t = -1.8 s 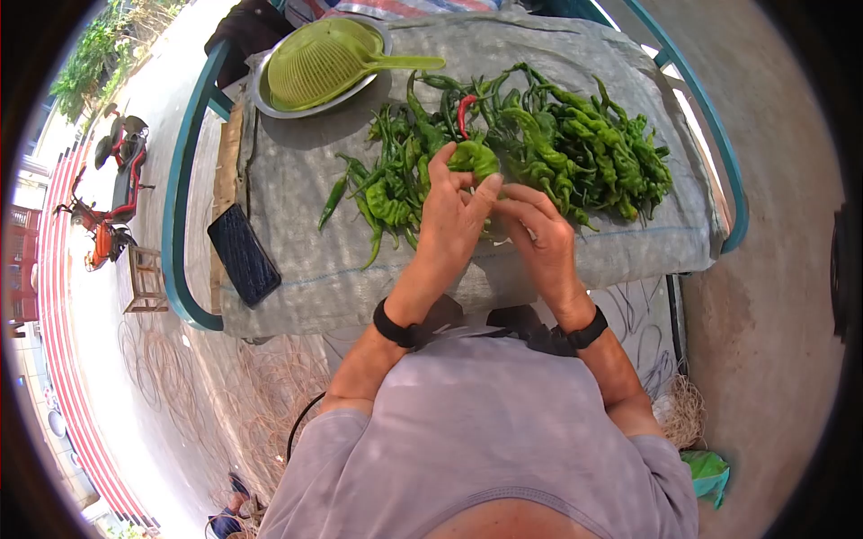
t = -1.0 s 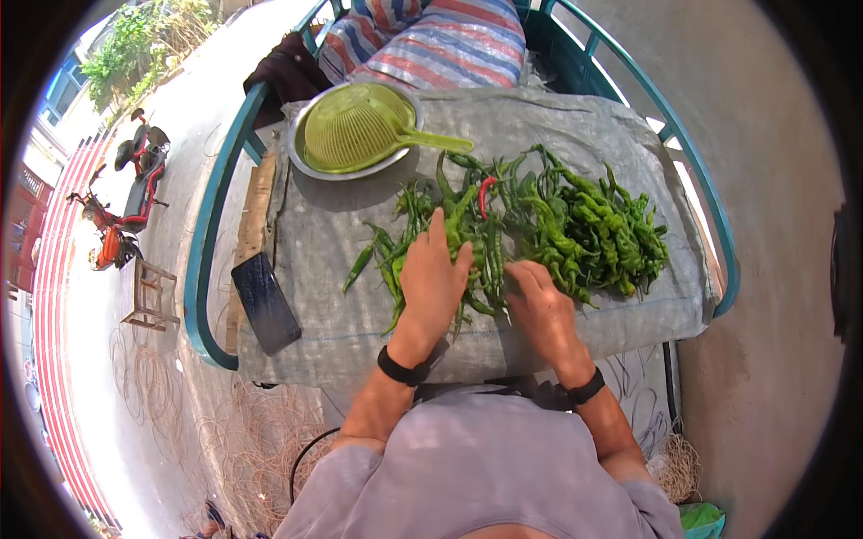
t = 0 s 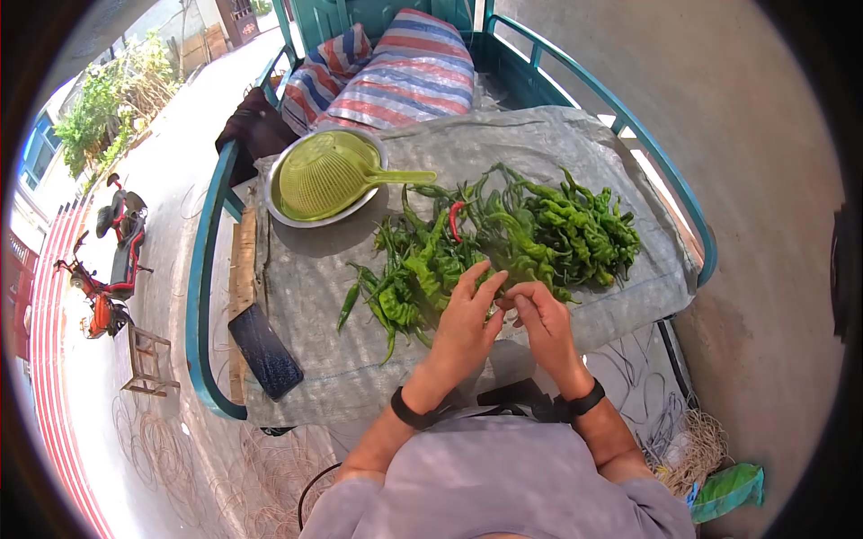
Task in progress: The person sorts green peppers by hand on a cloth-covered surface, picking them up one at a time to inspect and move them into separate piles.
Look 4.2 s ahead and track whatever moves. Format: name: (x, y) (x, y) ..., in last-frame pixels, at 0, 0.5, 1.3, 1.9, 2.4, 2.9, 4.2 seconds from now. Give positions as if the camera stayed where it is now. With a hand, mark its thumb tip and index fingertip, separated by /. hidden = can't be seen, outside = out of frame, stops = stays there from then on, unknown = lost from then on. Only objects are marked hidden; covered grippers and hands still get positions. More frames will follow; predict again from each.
long slender green pepper: hidden (537, 232) (513, 241) (490, 240) (489, 249) hidden hidden
left hand: (500, 312)/(504, 274) (474, 303)/(490, 276) (529, 265)/(505, 247) (497, 260)/(480, 247) (491, 264)/(480, 249) (538, 248)/(533, 251) (506, 273)/(495, 257)
right hand: (515, 298)/(511, 293) (556, 261)/(553, 234) (533, 263)/(515, 242) (555, 293)/(538, 275) (544, 290)/(536, 274) (568, 256)/(572, 222) (579, 255)/(570, 253)

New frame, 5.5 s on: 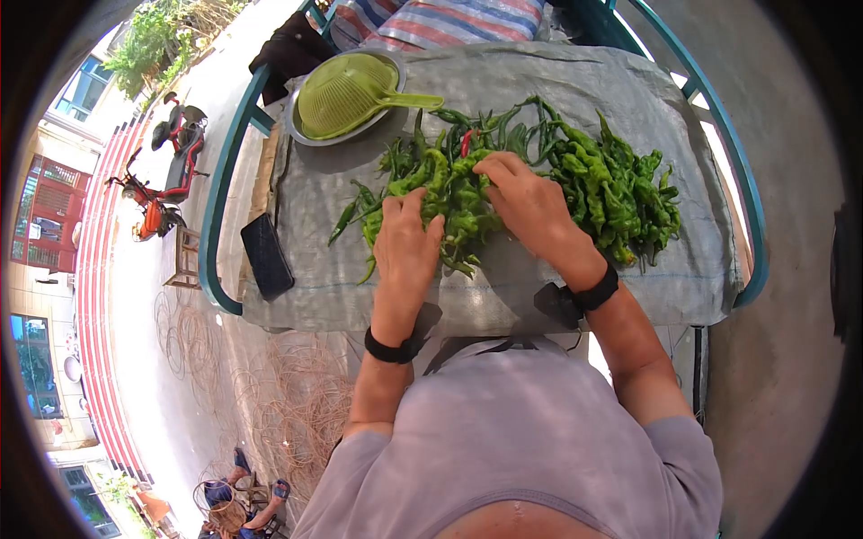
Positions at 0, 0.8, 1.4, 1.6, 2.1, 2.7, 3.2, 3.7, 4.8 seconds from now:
long tapered green pepper: (583, 155) (522, 140) (484, 206) (495, 209) hidden hidden hidden hidden hidden
hooked light green pepper: hidden hidden hidden hidden (519, 199) (489, 150) (498, 163) (500, 158) hidden
left hand: (437, 218)/(418, 190) (439, 214)/(435, 182) (449, 209)/(468, 193) (459, 216)/(485, 199) (461, 219)/(487, 200) (502, 229)/(514, 185) (479, 209)/(504, 178) (489, 206)/(500, 178) (509, 178)/(476, 131)
right hand: (494, 188)/(485, 171) (527, 155)/(537, 154) (499, 241)/(505, 236) (487, 249)/(499, 247) (528, 215)/(517, 215) (513, 240)/(491, 250) (535, 213)/(535, 187) (530, 211)/(532, 181) (527, 226)/(527, 206)

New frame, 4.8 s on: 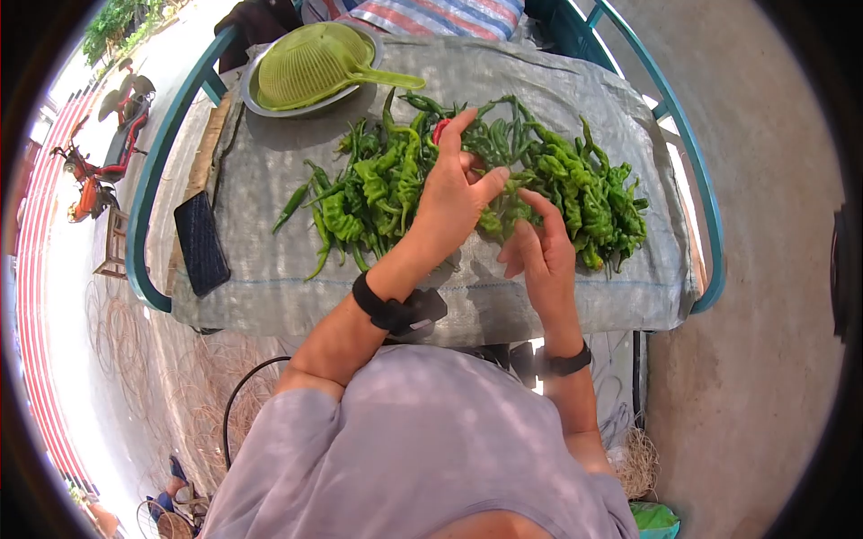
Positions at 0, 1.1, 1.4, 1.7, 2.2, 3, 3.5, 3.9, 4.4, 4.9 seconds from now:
broad green pepper: hidden (543, 202) (502, 164) (485, 161) (468, 158) stops
curved green pepper: hidden hidden hidden hidden hidden hidden hidden (536, 248) (534, 249) (542, 222)
left hand: (509, 168)/(472, 115) (540, 208)/(523, 180) (516, 190)/(481, 131) (480, 191)/(464, 152) (484, 188)/(477, 162) (487, 209)/(486, 189) (483, 219)/(484, 196) (487, 226)/(491, 201) (489, 211)/(492, 194) (532, 240)/(544, 209)
right hand: (517, 223)/(516, 202) (563, 252)/(554, 241) (554, 252)/(554, 243) (547, 256)/(562, 248) (547, 241)/(554, 244) (524, 206)/(507, 211) (555, 196)/(534, 190) (553, 256)/(564, 243) (536, 268)/(549, 253) (558, 256)/(555, 246)

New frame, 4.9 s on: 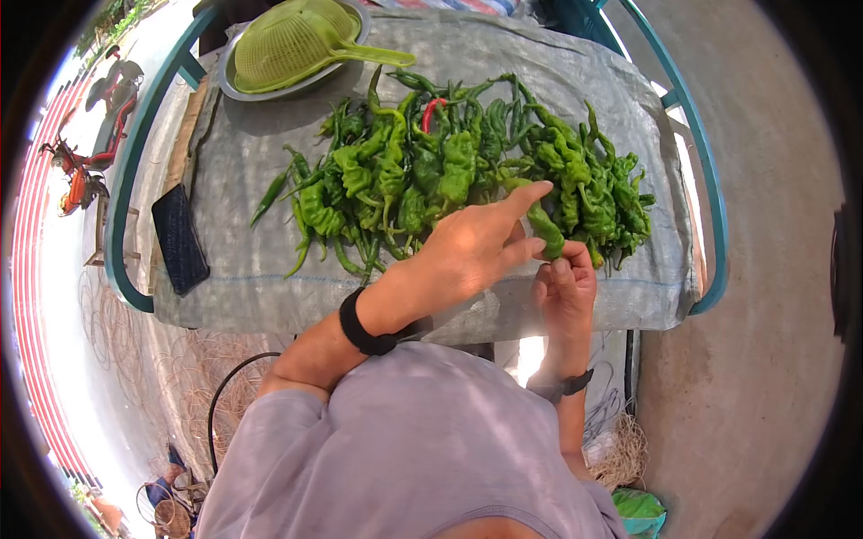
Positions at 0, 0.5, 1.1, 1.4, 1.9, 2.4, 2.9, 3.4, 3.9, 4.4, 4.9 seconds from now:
curved green pepper: (542, 222) (501, 181) hidden hidden hidden hidden hidden hidden hidden hidden hidden
small dark green pepper: hidden hidden (548, 216) (528, 202) hidden hidden hidden hidden hidden hidden hidden
small light green pepper: hidden hidden hidden hidden hidden hidden (562, 176) (576, 158) (504, 138) hidden hidden
crinkled light green pepper: hidden hidden hidden hidden hidden hidden hidden hidden hidden (563, 175) (598, 187)
left hand: (530, 245)/(545, 209) (518, 244)/(528, 205) (529, 244)/(521, 214) (535, 227)/(516, 176) (531, 184)/(538, 160) (499, 154)/(496, 135) (487, 166)/(496, 146) (480, 188)/(487, 163) (488, 206)/(497, 178) (574, 213)/(548, 200) (580, 224)/(550, 193)
right hand: (558, 260)/(554, 247) (522, 256)/(532, 233) (544, 258)/(562, 228) (527, 254)/(537, 225) (583, 206)/(593, 204) (561, 195)/(565, 211) (525, 185)/(525, 208) (546, 180)/(558, 182) (540, 186)/(548, 174) (613, 238)/(614, 229) (596, 230)/(616, 202)

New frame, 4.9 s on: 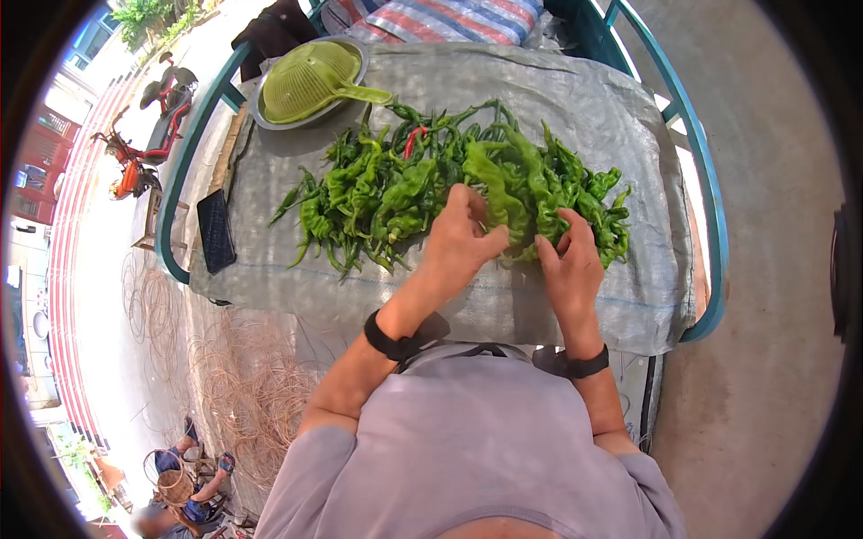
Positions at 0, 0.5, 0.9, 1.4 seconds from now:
crinkled light green pepper: (496, 193) (502, 239) stops
large long green pepper: (542, 191) (536, 196) (532, 177) (417, 132)
left hand: (505, 230)/(482, 204) (461, 240)/(426, 226) (495, 233)/(480, 209) (468, 201)/(431, 177)

